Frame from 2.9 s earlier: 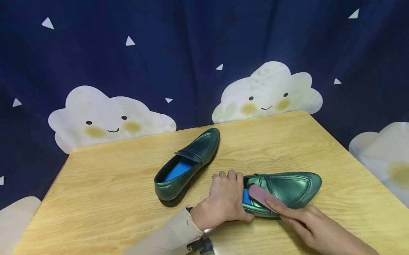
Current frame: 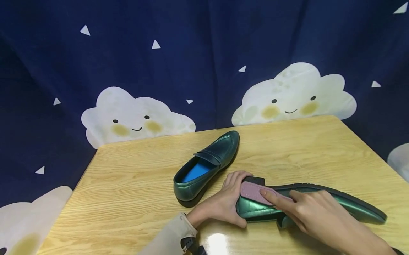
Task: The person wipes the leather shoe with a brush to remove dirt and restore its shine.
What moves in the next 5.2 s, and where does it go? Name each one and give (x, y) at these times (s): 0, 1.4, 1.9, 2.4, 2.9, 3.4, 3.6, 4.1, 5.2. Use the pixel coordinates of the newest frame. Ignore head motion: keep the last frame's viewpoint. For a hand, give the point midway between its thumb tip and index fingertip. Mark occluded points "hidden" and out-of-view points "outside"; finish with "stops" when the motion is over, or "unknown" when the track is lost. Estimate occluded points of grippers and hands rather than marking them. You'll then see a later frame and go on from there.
green leather loafer: (300, 193) (297, 195) (301, 202) (302, 205) (305, 202) (303, 201) (307, 201) (305, 202) (311, 201)
pink shoe brush: (263, 195) (272, 193) (268, 223) (272, 223) (282, 200) (279, 211) (287, 198) (283, 212) (291, 203)
left hand: (251, 198) (250, 199) (250, 199) (253, 201) (259, 201) stops
right hand: (273, 200) (282, 201) (283, 229) (283, 240) (295, 215) (291, 224) (299, 214) (298, 224) (304, 219)

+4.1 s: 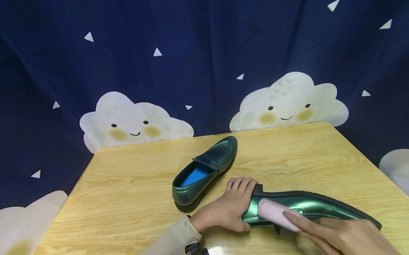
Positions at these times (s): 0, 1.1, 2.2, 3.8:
pink shoe brush: (281, 215) (288, 206) (291, 224) hidden
right hand: (296, 226) (301, 222) (305, 234) unknown

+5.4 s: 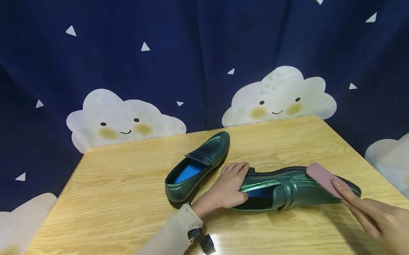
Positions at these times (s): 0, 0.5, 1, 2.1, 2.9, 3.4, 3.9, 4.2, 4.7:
green leather loafer: (288, 190) (286, 186) (286, 183) (284, 180) (285, 181) (285, 188) (284, 198) stops
pink shoe brush: (328, 181) hidden hidden (336, 177) (319, 178) (314, 193) (296, 192) (281, 210) (276, 222)
left hand: (249, 177) (250, 174) (250, 171) (249, 176) (251, 171) (249, 176) (247, 185) (245, 191) (245, 190)

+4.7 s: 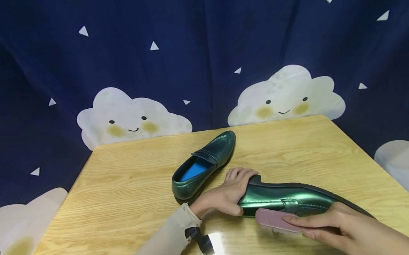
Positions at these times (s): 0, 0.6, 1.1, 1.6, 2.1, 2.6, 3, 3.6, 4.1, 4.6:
green leather loafer: (293, 200) (293, 196) (296, 197) (284, 216) (268, 239) (222, 235) (177, 224) (130, 162) (135, 172) (135, 173)
pink shoe brush: (282, 221) (284, 207) (339, 161) (337, 162) (319, 170) (307, 174) (304, 176) stops
left hand: (251, 189) (253, 191) (260, 189) unknown
right hand: (296, 217) (303, 214) (351, 169) (349, 171) (331, 178) (318, 182) (315, 182) (313, 184) stops

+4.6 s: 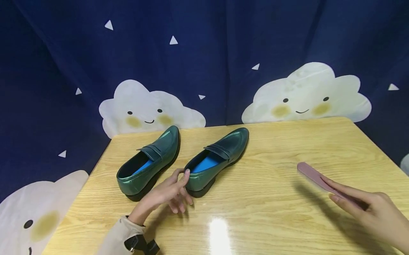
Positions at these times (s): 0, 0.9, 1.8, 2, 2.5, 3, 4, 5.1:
green leather loafer: (216, 160) (269, 177) (271, 184) (268, 184) (267, 184) (267, 185) (271, 190) (271, 190)
pink shoe brush: (318, 179) (303, 188) (244, 191) (238, 186) (235, 188) (237, 188) (243, 213) (248, 207)
left hand: (189, 168) (225, 165) (224, 189) (226, 192) (226, 193) (225, 194) (226, 190) (228, 190)
right hand: (330, 189) (320, 198) (252, 196) (246, 192) (242, 199) (244, 200) (255, 215) (260, 204)

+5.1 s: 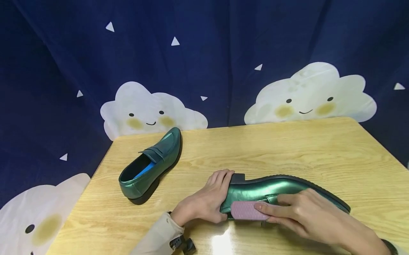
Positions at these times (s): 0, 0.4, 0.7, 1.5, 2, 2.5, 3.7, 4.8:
green leather loafer: (276, 193) (277, 193) (272, 201) (273, 202) (277, 200) (277, 201) (275, 188) (275, 188)
pink shoe brush: (253, 211) (258, 210) (263, 191) (278, 189) (291, 185) (294, 190) (304, 199) (307, 200)
left hand: (232, 192) (233, 194) (232, 192) (232, 192) (233, 192) (232, 191) (232, 175) (235, 175)
right hand: (265, 208) (268, 210) (274, 197) (288, 197) (302, 200) (310, 203) (321, 201) (326, 202)

